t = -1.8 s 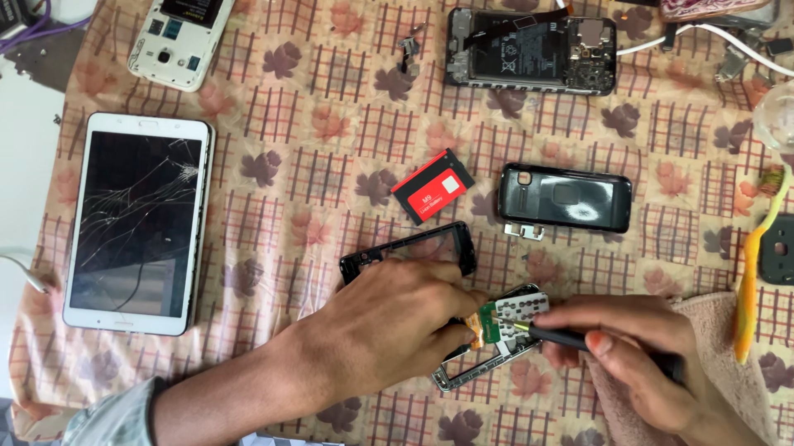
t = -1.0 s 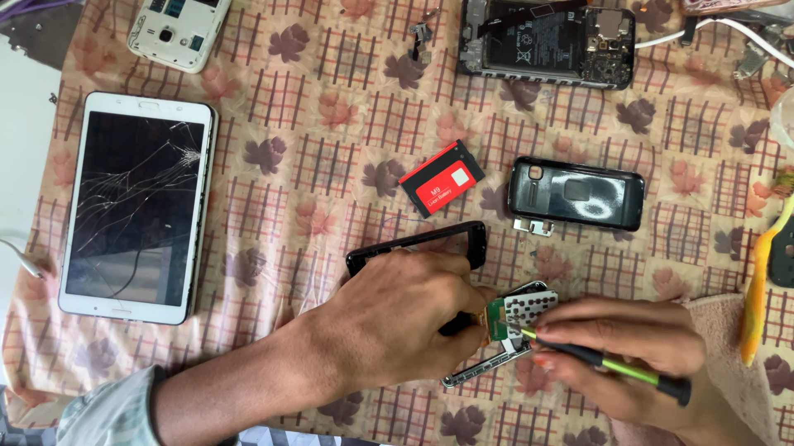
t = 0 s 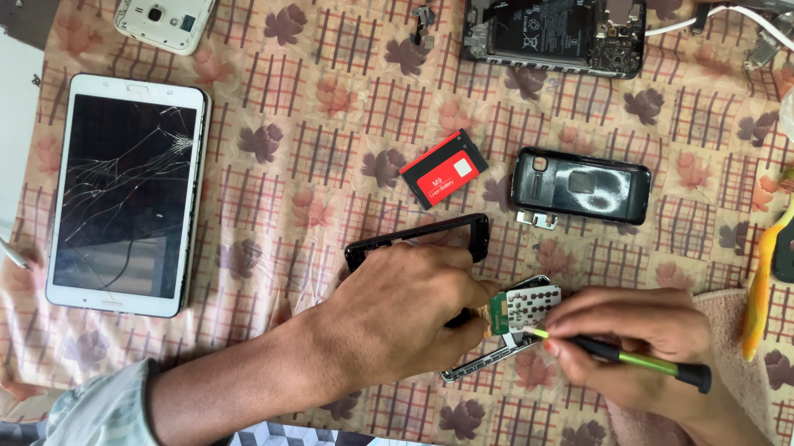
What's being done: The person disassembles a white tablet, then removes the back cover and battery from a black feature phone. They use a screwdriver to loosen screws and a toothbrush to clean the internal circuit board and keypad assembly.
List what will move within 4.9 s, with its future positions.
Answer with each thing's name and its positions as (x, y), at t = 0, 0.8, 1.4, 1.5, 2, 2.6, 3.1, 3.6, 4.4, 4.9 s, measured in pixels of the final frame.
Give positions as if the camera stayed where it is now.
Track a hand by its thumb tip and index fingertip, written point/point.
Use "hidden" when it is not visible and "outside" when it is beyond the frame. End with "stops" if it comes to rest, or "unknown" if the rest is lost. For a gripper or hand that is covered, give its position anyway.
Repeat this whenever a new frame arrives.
left hand: (474, 323)/(487, 304) (473, 326)/(485, 307) (470, 326)/(482, 310) (471, 326)/(481, 311) (472, 326)/(480, 314) (471, 326)/(477, 314) (469, 324)/(468, 318) stops

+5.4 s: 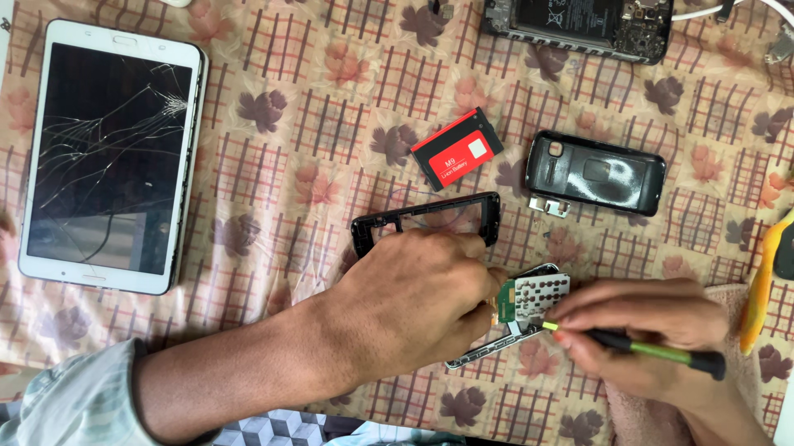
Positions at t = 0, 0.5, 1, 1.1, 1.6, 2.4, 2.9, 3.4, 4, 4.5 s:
right hand: (563, 335)/(566, 319) (556, 330)/(559, 304) (553, 330)/(558, 300) (553, 330)/(558, 300) (555, 326)/(564, 296) stops

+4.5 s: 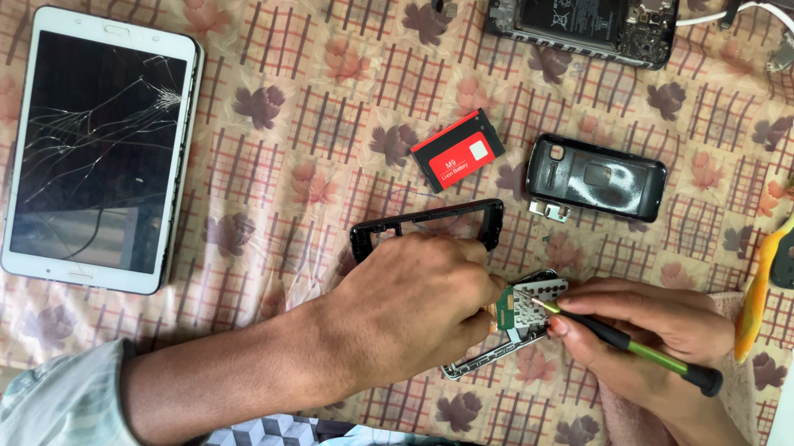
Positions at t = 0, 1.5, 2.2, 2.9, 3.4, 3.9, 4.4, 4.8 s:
green and black screwdriver: (627, 342) outside (542, 419) (546, 407) (571, 400) (539, 397) (701, 368) (530, 393)
yellow-orange toothbrush: (768, 255) outside (522, 360) (518, 399) (531, 370) (517, 368) (660, 295) (666, 292)
phone circuit board with white keypad: (525, 305) (525, 321) (511, 314) (515, 309) (520, 310) (518, 304) (525, 310) (524, 311)
left hand: (481, 318)/(474, 308) (477, 325)/(476, 306) (473, 333)/(468, 302) (478, 327)/(469, 303) (478, 322)/(468, 300) (476, 318)/(467, 298) (482, 319)/(474, 304) (484, 325)/(468, 306)
right hand: (560, 326)/(566, 297) (773, 332)/outside (529, 385)/(534, 357) (516, 406)/(524, 377) (541, 389)/(546, 361) (522, 419)/(525, 386) (652, 333)/(666, 303) (512, 370)/(539, 352)

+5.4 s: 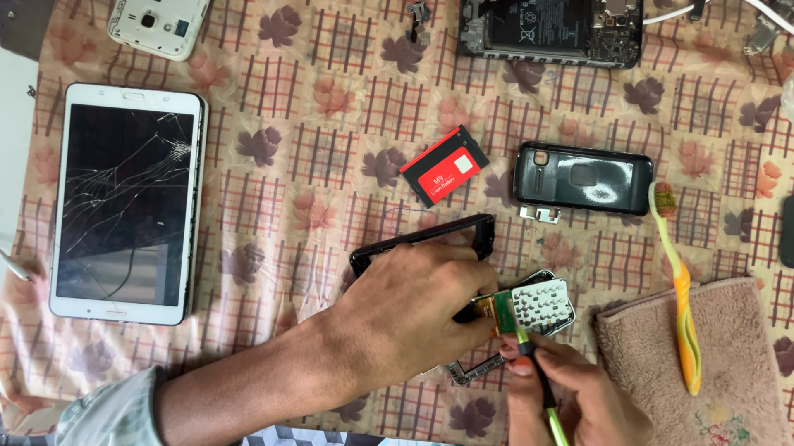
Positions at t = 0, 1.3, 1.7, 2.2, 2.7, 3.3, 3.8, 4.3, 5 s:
green and black screwdriver: (547, 399) (547, 392) (549, 392) (550, 394) (549, 394) (554, 394) (555, 402) (559, 401) (564, 418)
right hand: (525, 360)/(540, 363) (524, 348)/(534, 360) (523, 348)/(535, 357) (525, 349)/(537, 359) (525, 351)/(540, 363) (527, 353)/(537, 363) (528, 358)/(536, 368) (529, 359)/(543, 369) (534, 363)/(549, 376)

